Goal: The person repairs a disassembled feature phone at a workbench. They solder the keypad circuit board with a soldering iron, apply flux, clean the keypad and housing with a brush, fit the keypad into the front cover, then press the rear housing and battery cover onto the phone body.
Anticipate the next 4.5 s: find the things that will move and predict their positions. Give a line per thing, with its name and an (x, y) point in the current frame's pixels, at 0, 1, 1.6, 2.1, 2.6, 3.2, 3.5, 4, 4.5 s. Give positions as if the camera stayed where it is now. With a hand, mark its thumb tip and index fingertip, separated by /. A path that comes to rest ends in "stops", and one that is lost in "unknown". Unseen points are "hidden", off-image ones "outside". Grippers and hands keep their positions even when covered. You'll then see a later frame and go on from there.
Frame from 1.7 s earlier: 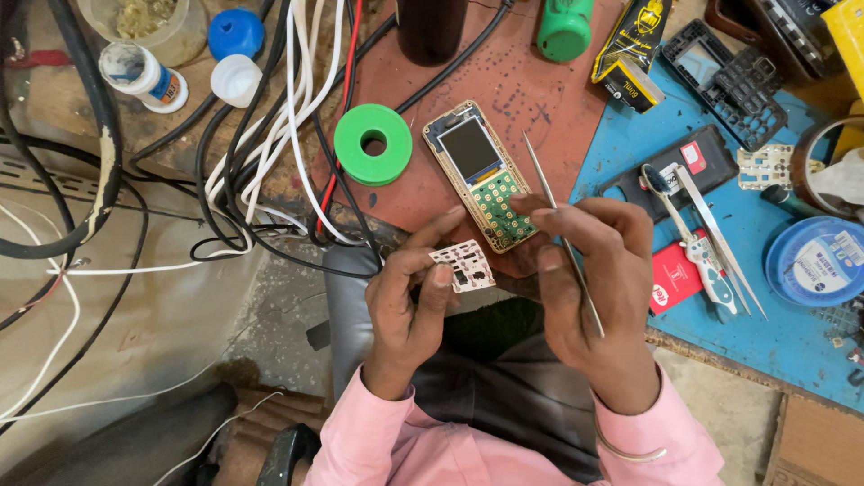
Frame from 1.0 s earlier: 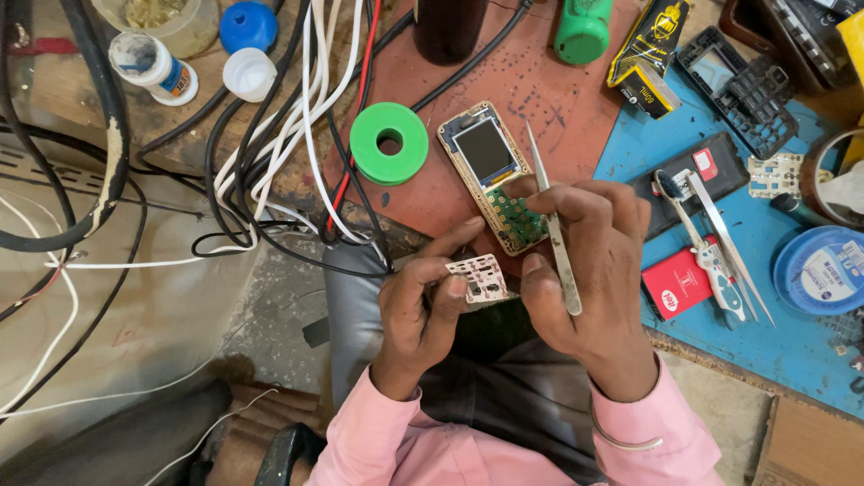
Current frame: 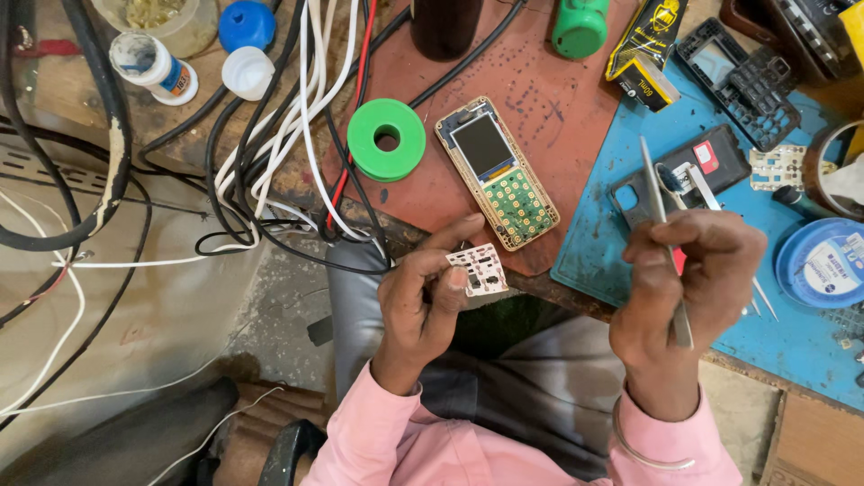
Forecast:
steel tweezers: (664, 236) (596, 165) stops
white keypad dome sheet: (478, 270) (470, 265) (466, 265) (475, 264) (482, 264) (485, 265) (489, 261) (488, 253) (478, 256)
white cleaning cloth: (846, 181) (846, 181) (853, 181) (718, 204) (545, 234) (533, 223) (532, 220) (537, 232) (647, 267)
left hand: (460, 269)/(451, 264) (452, 269)/(450, 263) (447, 270)/(443, 265) (455, 266)/(451, 264) (466, 266)/(458, 264) (468, 265)/(460, 263) (470, 257)/(462, 250) (471, 249)/(460, 243) (454, 254)/(457, 256)
right hand: (662, 246)/(664, 234) (825, 233)/(853, 213) outside (847, 274)/(860, 273) (554, 259)/(548, 225) (529, 262)/(520, 211) (534, 262)/(520, 212) (548, 264)/(530, 223) (690, 283)/(667, 260)

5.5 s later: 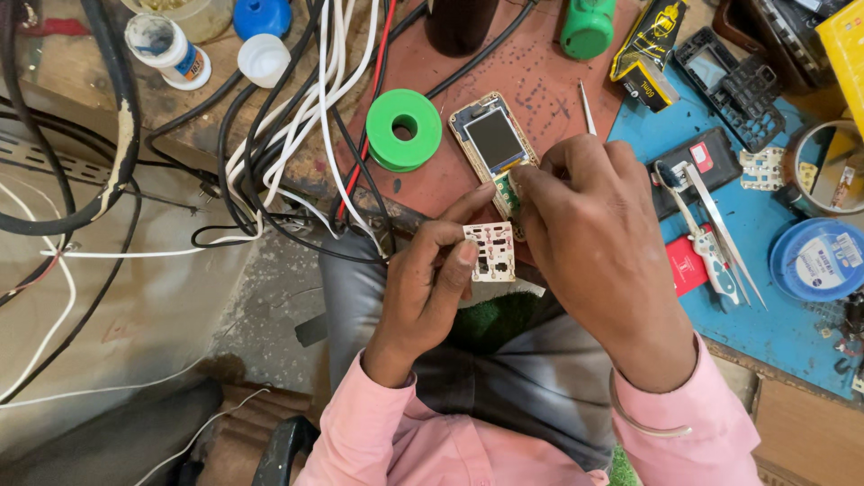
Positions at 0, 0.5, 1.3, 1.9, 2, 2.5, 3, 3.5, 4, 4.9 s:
white keypad dome sheet: (490, 251) (487, 249) (506, 242) (537, 205) (529, 206) (522, 207) stops
white cleaning cloth: (670, 218) (682, 195) (772, 138) stops
left hand: (465, 245)/(471, 247) (466, 244)/(469, 247) (488, 244)/(480, 235) (515, 244)/(494, 202) (511, 246)/(494, 208) (508, 250)/(497, 232) (504, 255)/(510, 230) (508, 249)/(502, 222) (508, 247)/(497, 222) (504, 256)/(513, 234)
right hand: (528, 209)/(519, 176) (693, 205)/(692, 195) (541, 241)/(543, 228) (563, 206)/(558, 200) (558, 205)/(553, 201) (545, 209)/(547, 197) (544, 210)/(546, 195) (544, 210)/(547, 197) (549, 205)/(548, 196) (543, 212)/(546, 199)

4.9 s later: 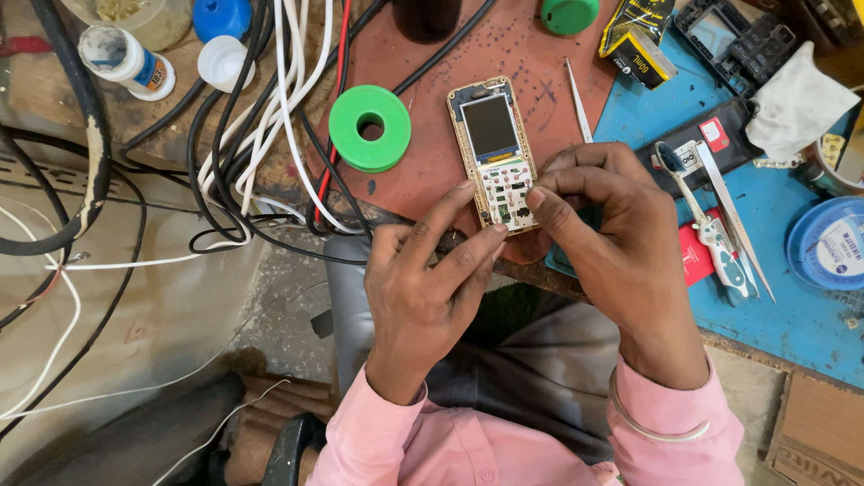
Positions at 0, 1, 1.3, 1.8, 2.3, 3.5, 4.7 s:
left hand: (495, 250)/(501, 227) (495, 251)/(503, 228) (493, 251)/(500, 229) (487, 252)/(501, 232) (488, 256)/(501, 236) (491, 252)/(500, 231) (504, 252)/(499, 195)
right hand: (535, 201)/(538, 187) (522, 194)/(536, 178) (524, 193)/(536, 180) (526, 199)/(540, 187) (524, 217)/(542, 197) (528, 229)/(528, 178) (536, 281)/(530, 212)

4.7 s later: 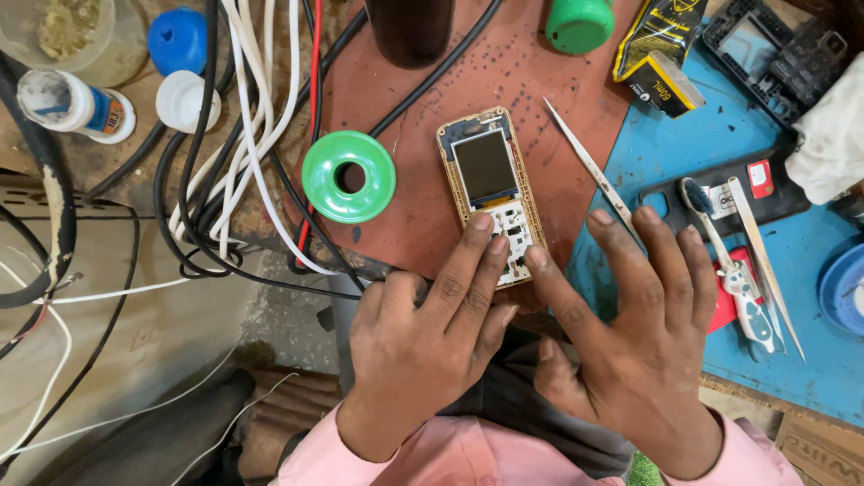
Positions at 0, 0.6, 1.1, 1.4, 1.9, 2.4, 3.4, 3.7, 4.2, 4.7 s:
black phone front housing: (769, 62) (769, 62) (769, 62) (769, 62) (769, 62) (769, 62) (784, 41) (790, 31) (643, 231) (578, 278)
black rubber keypad: (810, 59) (810, 59) (810, 59) (810, 59) (810, 59) (810, 59) hidden hidden (731, 220) (755, 213)
left hand: (504, 295)/(498, 236) (525, 314)/(505, 239) (517, 309)/(497, 243) (514, 320)/(477, 254) (502, 321)/(475, 269) (381, 365)/(394, 319) (527, 409)/(506, 377) (530, 398)/(506, 364) (560, 222)/(661, 164) (507, 267)/(596, 222)
right hand: (539, 328)/(532, 252) (544, 319)/(531, 255) (538, 321)/(537, 247) (597, 328)/(626, 268) (581, 318)/(596, 284) (527, 269)/(636, 187) unknown

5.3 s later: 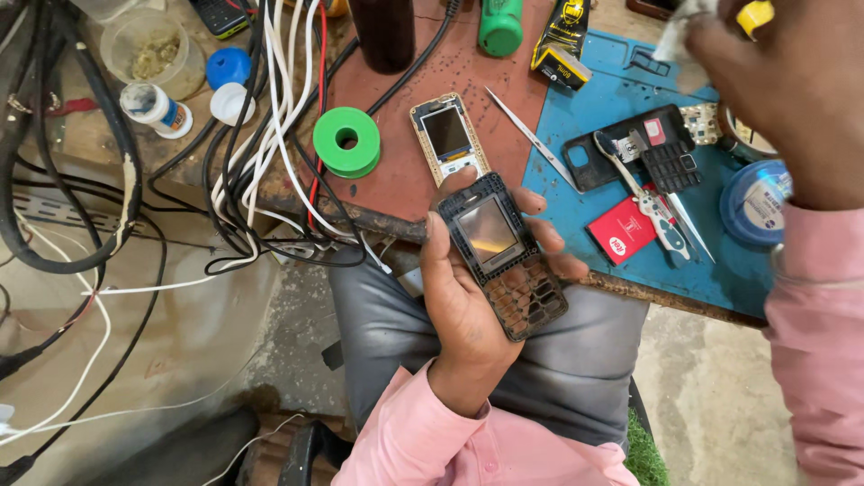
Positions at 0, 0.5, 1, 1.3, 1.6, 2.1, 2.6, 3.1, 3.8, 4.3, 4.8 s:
white cleaning cloth: (686, 40) (558, 183) (534, 213) (431, 236) (412, 240) (444, 231) (580, 197) (780, 118) stops
black phone front housing: (501, 255) (526, 195) (506, 226) (393, 256) (380, 258) (416, 251) (414, 265) (444, 273) (410, 259) (439, 241) (468, 218)
white and teal toothbrush: (643, 198) (643, 198) (643, 198) (643, 198) (643, 198) (643, 198) (643, 198) (643, 198) (656, 196) (683, 185) (557, 292)
left hand: (425, 222)/(487, 183) (466, 189)/(524, 129) (440, 223)/(494, 162) (335, 262)/(386, 199) (317, 265)/(369, 199) (348, 256)/(395, 190) (315, 244)/(358, 170) (334, 245)/(400, 174) (316, 263)/(373, 185) (338, 247)/(400, 178) (349, 199)/(444, 129)
right hand: (694, 54)/(713, 41) (564, 235)/(561, 204) (535, 260)/(524, 223) (432, 290)/(421, 245) (418, 294)/(407, 257) (450, 286)/(438, 245) (591, 237)/(597, 208) (653, 188)/(701, 157) (665, 205)/(685, 188) (666, 213)/(669, 190) (536, 315)/(536, 286)

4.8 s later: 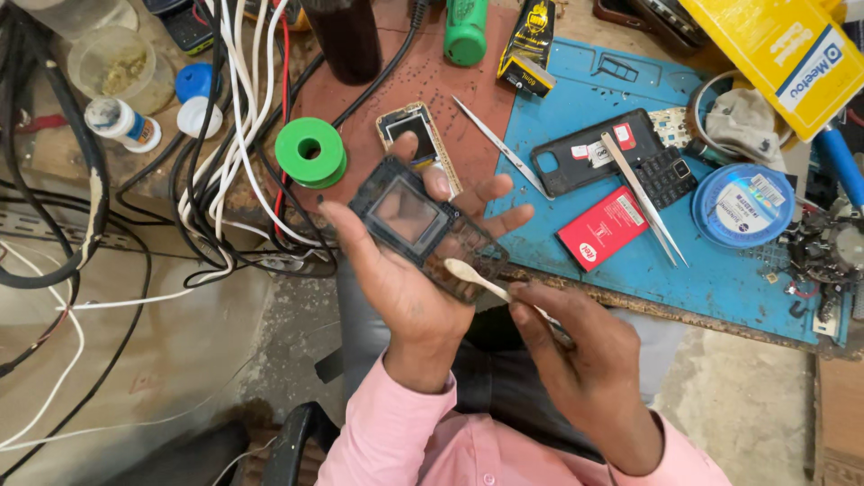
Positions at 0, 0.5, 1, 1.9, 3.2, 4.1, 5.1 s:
black phone front housing: (429, 229) (438, 236) (452, 254) (472, 277) (368, 234) (390, 244) (157, 296)
white and teal toothbrush: (520, 304) (512, 314) (527, 320) (547, 316) (508, 302) (514, 269) (700, 247)
left hand: (308, 212)/(404, 140) (326, 217)/(424, 148) (347, 213)/(454, 165) (370, 201)/(501, 192) (245, 244)/(373, 180) (267, 266)/(399, 209) (44, 347)/(144, 253)
right hand: (508, 327)/(506, 298) (512, 331)/(508, 303) (534, 329)/(541, 301) (546, 324)/(581, 308) (503, 292)/(549, 286) (494, 272)/(546, 272) (699, 258)/(721, 258)

